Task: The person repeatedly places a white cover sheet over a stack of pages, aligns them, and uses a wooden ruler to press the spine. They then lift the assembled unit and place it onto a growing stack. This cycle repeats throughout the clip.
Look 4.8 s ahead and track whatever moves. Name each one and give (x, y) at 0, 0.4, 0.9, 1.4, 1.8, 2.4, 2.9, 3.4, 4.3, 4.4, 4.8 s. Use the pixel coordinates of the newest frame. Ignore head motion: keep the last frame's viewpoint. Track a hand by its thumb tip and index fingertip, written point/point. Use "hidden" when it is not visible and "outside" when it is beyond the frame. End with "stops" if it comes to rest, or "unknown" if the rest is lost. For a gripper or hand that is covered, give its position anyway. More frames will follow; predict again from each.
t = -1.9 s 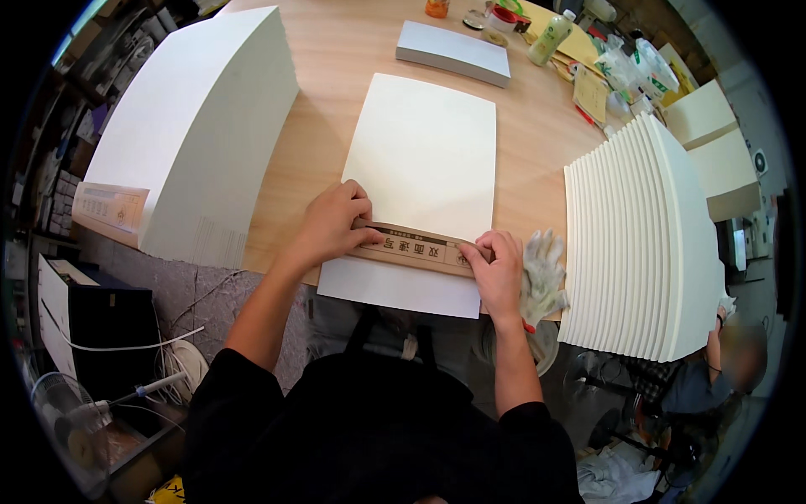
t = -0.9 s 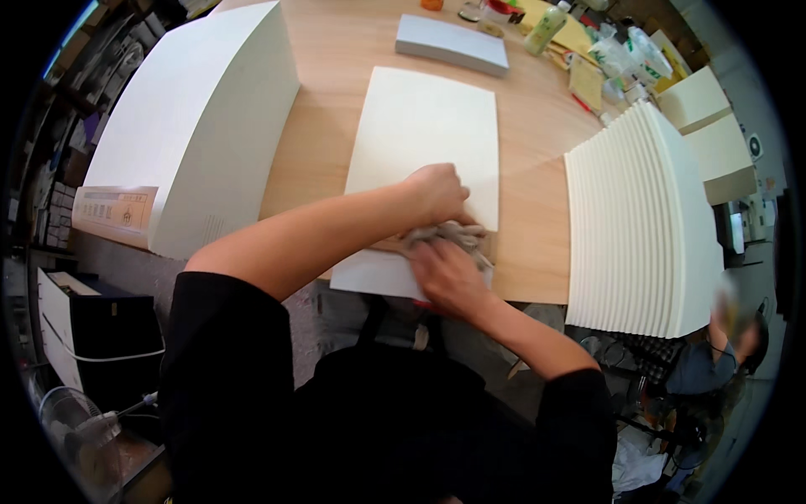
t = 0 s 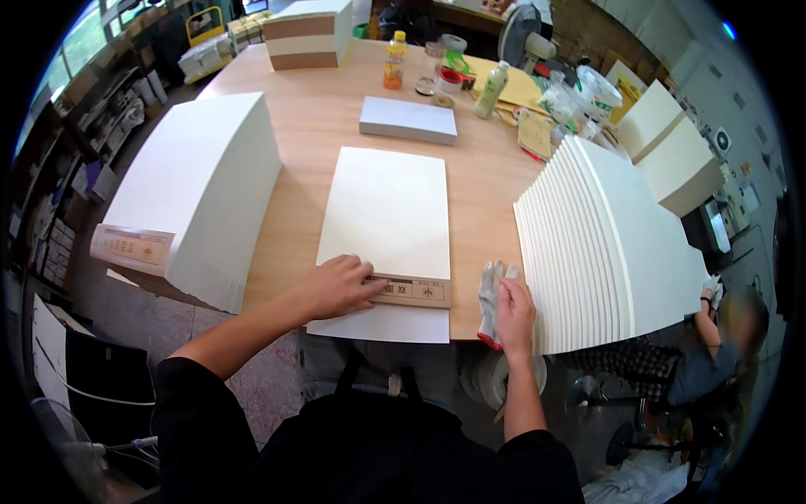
cream paper pad: (388, 223) (405, 193) (192, 167) (197, 161) (182, 162) stops
cream paper pad: (633, 233) (633, 233) (633, 233) (633, 233) (633, 233) (642, 258) (643, 227) (574, 218) (397, 227) stops
brown printed cover strip with white back: (393, 291) (412, 217) (176, 230) (175, 224) (136, 238) stops
left hand: (371, 303)/(382, 284) (343, 166)/(344, 168) (123, 255)/(111, 224) (116, 247)/(108, 223) (422, 181)/(442, 125) (611, 300)/(629, 300) (647, 260)/(638, 242) (522, 175)/(527, 164) (334, 242)/(331, 250) (332, 243)/(329, 251) (316, 307)/(315, 281)
right hand: (505, 288)/(504, 281) (431, 215)/(414, 218) (217, 151)/(229, 152) (289, 189)/(291, 180) (473, 326)/(472, 316) (563, 347)/(582, 346) (575, 343)/(592, 343) (627, 355)/(591, 329) (459, 278)/(460, 269) (458, 278)/(459, 270) (461, 286)/(458, 283)

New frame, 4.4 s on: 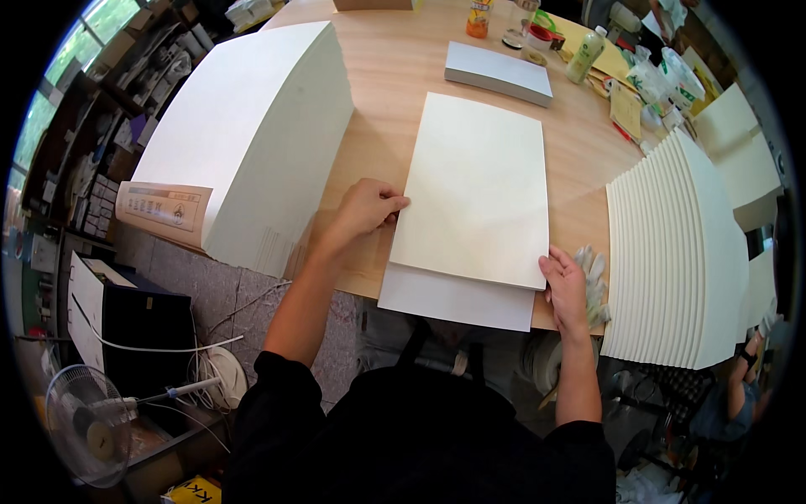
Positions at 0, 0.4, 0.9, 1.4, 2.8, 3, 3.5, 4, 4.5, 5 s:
white work glove with red cuff: (593, 286) (593, 286) (593, 286) (593, 286) (593, 286) (593, 286) (542, 280) (434, 268) (570, 293) (592, 292)
cream paper pad: (476, 189) (478, 189) (482, 191) (484, 193) (480, 188) (483, 187) (479, 178) (477, 176) (480, 188) (509, 160)
brown printed cover strip with white back: (456, 299) (456, 299) (456, 299) (456, 299) (469, 265) (470, 263) (474, 264) (479, 266) (480, 263) (521, 197)
left hand: (406, 202)/(401, 210) (382, 273)/(384, 244) (377, 275)/(382, 243) (378, 274)/(381, 243) (437, 253)/(421, 240) (444, 246)/(474, 228) (450, 248)/(518, 258) (460, 248)/(521, 259) (441, 265)/(483, 244) (471, 132)/(466, 134)
right hand: (541, 256)/(541, 246) (543, 265)/(538, 260) (537, 268)/(538, 257) (534, 270)/(536, 258) (518, 262)/(535, 269) (523, 264)/(535, 263) (545, 293)/(545, 285) (379, 291)/(377, 272) (564, 291)/(563, 284) (551, 200)/(523, 201)

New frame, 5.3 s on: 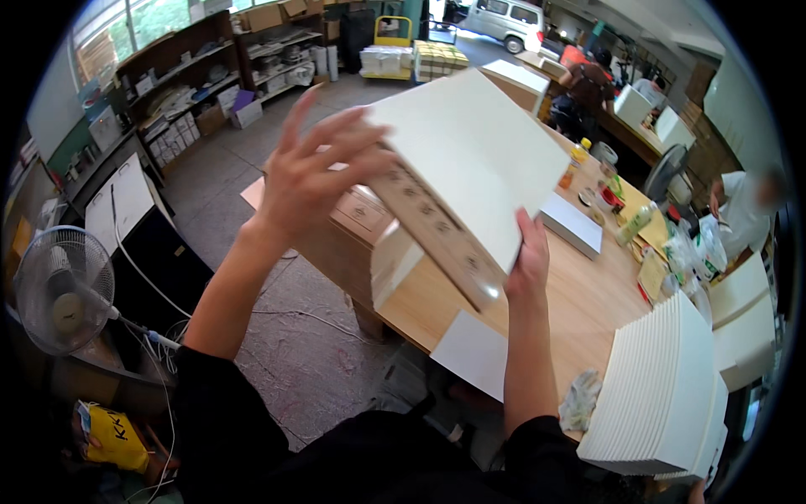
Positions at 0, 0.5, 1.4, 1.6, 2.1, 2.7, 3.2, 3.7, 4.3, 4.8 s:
cream paper pad: (466, 170) (378, 157) (391, 149) stops
cream paper pad: (693, 378) (693, 378) (692, 398) (691, 398) (703, 377) (576, 298) (519, 301) stops
brown printed cover strip with white back: (432, 224) (332, 199) (326, 187) stops
left hand: (368, 169)/(390, 159) (279, 183)/(278, 157) (649, 429)/(668, 429) (660, 417)/(675, 419) (695, 386)/(701, 371) (523, 246)/(535, 264) (468, 297)/(459, 301) (432, 330)/(437, 316) (422, 336)/(437, 316) (438, 333)/(452, 303)
right hand: (522, 208)/(514, 193) (432, 162)/(431, 170) (606, 451)/(614, 448) (630, 445)/(650, 439) (634, 443)/(661, 440) (592, 385)/(592, 363) (550, 364)/(549, 358) (550, 370)/(545, 369) (545, 369)/(546, 367) (549, 367)/(549, 361)

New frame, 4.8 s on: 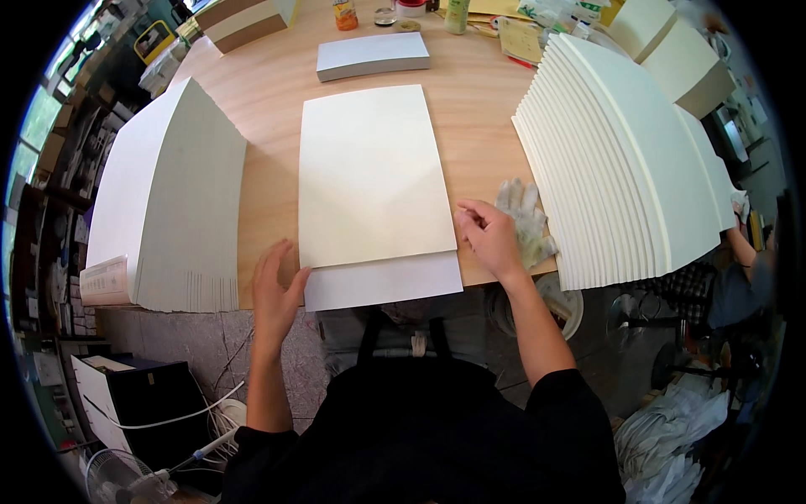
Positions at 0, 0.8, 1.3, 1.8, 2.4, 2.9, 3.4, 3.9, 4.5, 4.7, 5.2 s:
white work glove with red cuff: (525, 223) (525, 223) (525, 223) (496, 228) (347, 259) (510, 229) (517, 234) stops
cream paper pad: (374, 174) (369, 171) (370, 171) (372, 164) (374, 163) (376, 168) (391, 120) (146, 160) (145, 180) (126, 182) (126, 182)
brown printed cover strip with white back: (383, 281) (381, 244) (385, 245) (395, 242) (395, 244) (395, 237) (408, 156) (138, 249) (134, 260) (102, 282) (102, 282)
left hand: (312, 276)/(297, 241) (338, 253)/(331, 239) (348, 237)/(343, 220) (381, 225)/(430, 224) (373, 232)/(436, 221) (368, 255)/(386, 225) (319, 133)/(319, 129) (107, 290)/(90, 266) (93, 296)/(90, 273) (58, 246)/(55, 218) (647, 220)/(670, 210)
right hand: (459, 216)/(457, 208) (431, 233)/(444, 224) (433, 223)/(446, 222) (498, 216)/(498, 208) (310, 292)/(304, 277) (509, 237)/(507, 224) (432, 147)/(413, 159) (158, 151)/(168, 156) (245, 164)/(243, 160) (360, 232)/(353, 232) (596, 284)/(618, 271)

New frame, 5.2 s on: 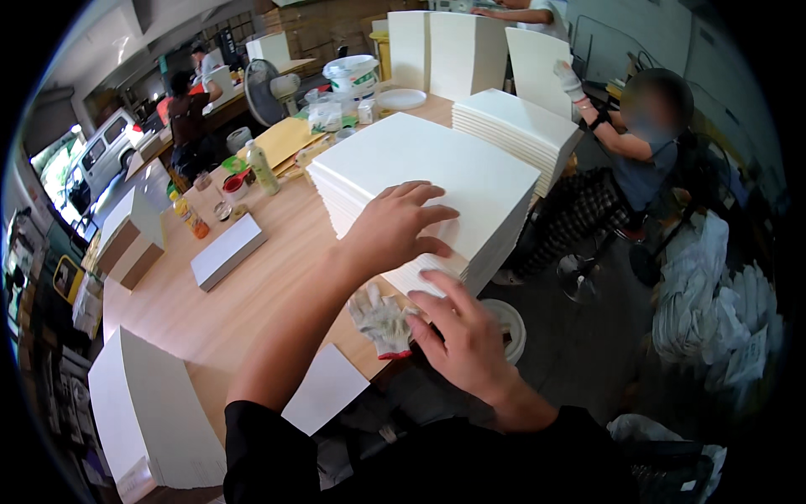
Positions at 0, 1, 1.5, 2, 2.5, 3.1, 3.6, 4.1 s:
cream paper pad: (428, 174) (334, 267) (283, 332) (277, 337) (275, 342) stops
left hand: (442, 238)/(453, 213) (244, 286)/(246, 280) (250, 374)/(260, 378) (252, 386)/(256, 392) (282, 439)/(264, 420) (280, 438)/(261, 420) (323, 425)/(296, 383) (285, 403)/(273, 399)
right hand: (413, 321)/(417, 302) (457, 296)/(425, 290) (346, 328)/(336, 324) (340, 335)/(340, 325) (346, 335)/(345, 329) (343, 337)/(340, 328) (383, 334)/(376, 318) (334, 357)/(340, 344)

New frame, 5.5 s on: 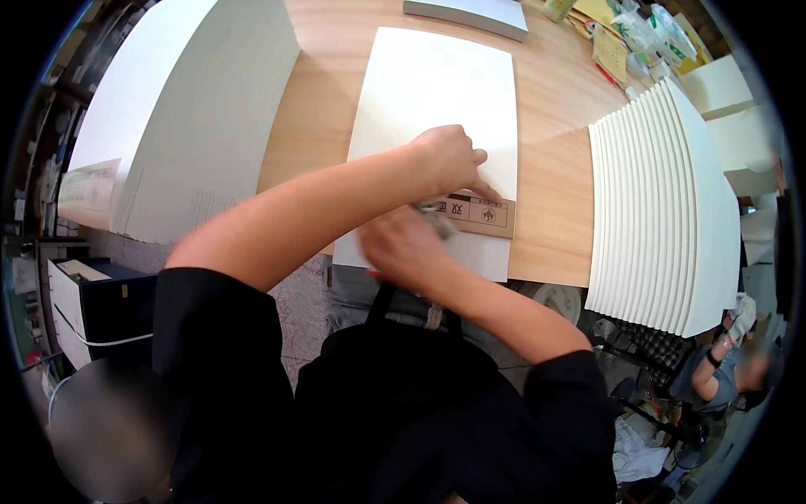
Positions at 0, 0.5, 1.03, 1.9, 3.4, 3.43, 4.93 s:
white work glove with red cuff: (428, 224) (559, 236) (561, 252) stops
cream paper pad: (438, 113) (465, 147) (478, 130) (122, 88) hidden hidden hidden
cream paper pad: (714, 208) (714, 208) (714, 208) (714, 208) (709, 241) (708, 238) (465, 134)
brown printed cover strip with white back: (453, 212) (435, 206) (467, 152) (125, 164) hidden hidden (96, 183)
left hand: (430, 184)/(494, 197) (415, 191)/(483, 189) (411, 129)/(410, 124) (90, 206)/(85, 173) (687, 278)/(701, 276) (686, 275)/(700, 273) (383, 115)/(390, 129)
right hand: (375, 243)/(370, 227) (542, 250)/(541, 243) (552, 178)/(532, 184) (178, 50)/(208, 53) (647, 327)/(677, 319) (649, 325)/(680, 318) (549, 205)/(535, 181)

